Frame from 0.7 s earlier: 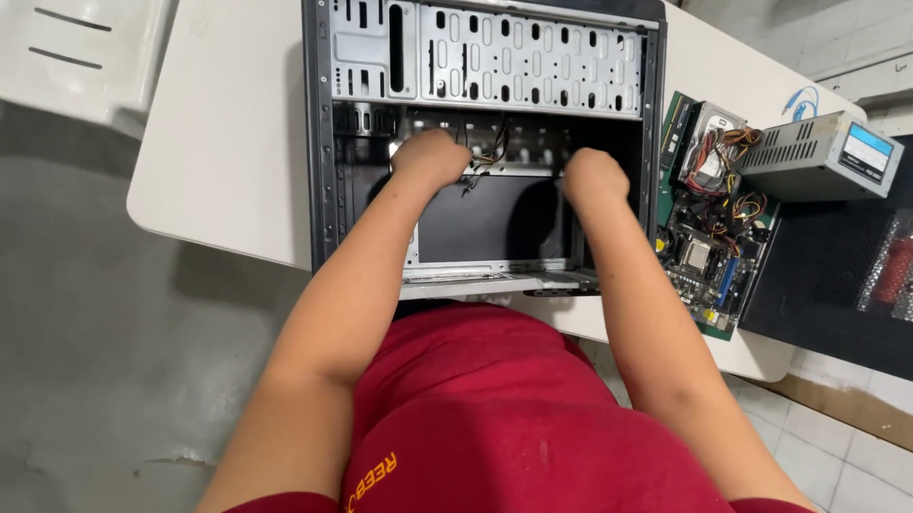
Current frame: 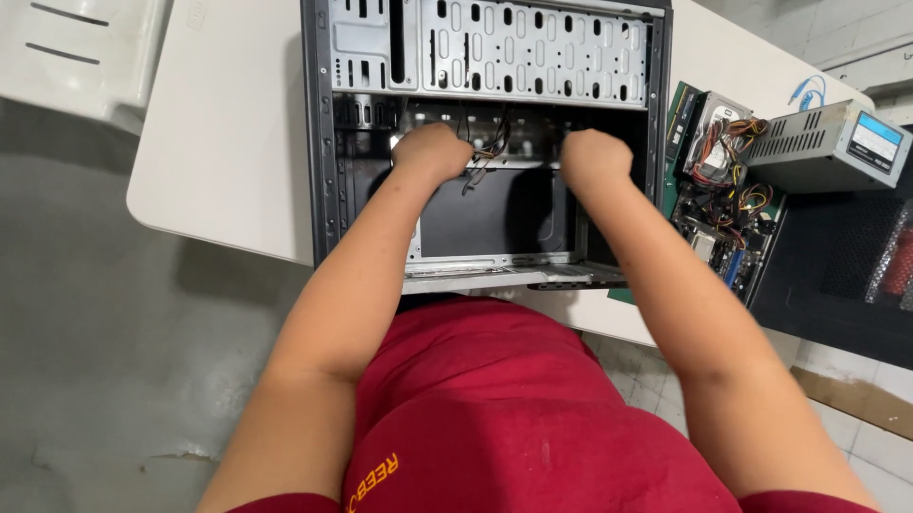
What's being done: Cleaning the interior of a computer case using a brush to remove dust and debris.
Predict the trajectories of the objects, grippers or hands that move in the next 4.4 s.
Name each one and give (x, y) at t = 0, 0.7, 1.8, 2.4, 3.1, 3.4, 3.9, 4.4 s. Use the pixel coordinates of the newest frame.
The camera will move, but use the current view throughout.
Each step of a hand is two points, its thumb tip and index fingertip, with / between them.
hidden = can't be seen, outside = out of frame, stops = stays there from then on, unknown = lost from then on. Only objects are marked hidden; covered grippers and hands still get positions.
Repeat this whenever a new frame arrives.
paintbrush with blue and yellow handle: hidden hidden (526, 212) (561, 234) (566, 237) (567, 235) (584, 243) (625, 236)
right hand: (580, 157)/(582, 166) (593, 192)/(593, 205) (548, 193)/(542, 207) (551, 227)/(568, 220) (557, 234)/(571, 221) (558, 231)/(578, 224) (571, 247)/(599, 228) (615, 251)/(623, 214)

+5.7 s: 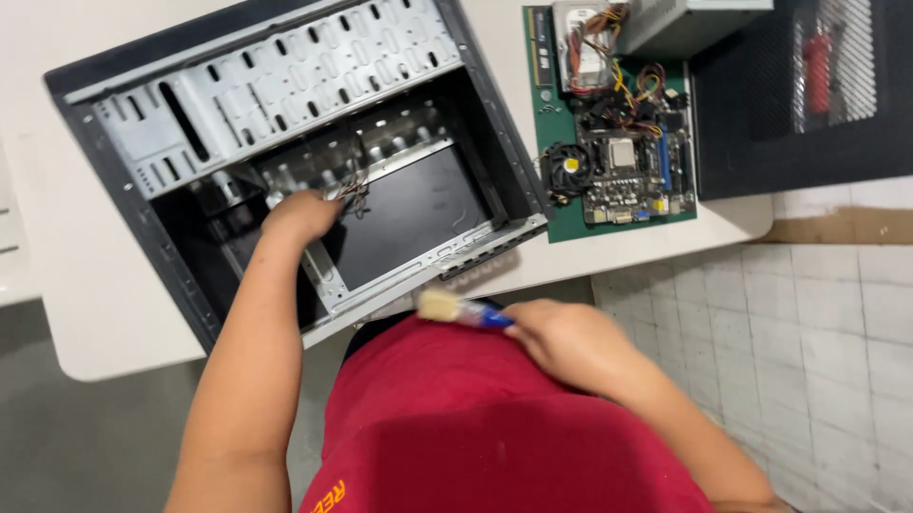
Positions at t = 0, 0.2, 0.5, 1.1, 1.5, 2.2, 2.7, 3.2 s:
paintbrush with blue and yellow handle: (492, 316) (592, 252) (613, 203) (555, 109) (557, 153) (307, 86) outside (208, 191)
bundle of thin case wires: (351, 190) (351, 193) (358, 196) (349, 218) stops
left hand: (341, 203)/(321, 213) (337, 208)/(321, 211) (339, 210)/(334, 206) (197, 247)/(135, 205) (188, 255)/(167, 254) (180, 246)/(149, 250) (182, 252)/(153, 255) (148, 259)/(178, 258)
right hand: (512, 330)/(505, 314) (613, 276)/(606, 259) (631, 261)/(626, 223) (561, 104)/(566, 121) (532, 156)/(556, 162) (324, 107)/(304, 103) outside (214, 207)/(216, 215)

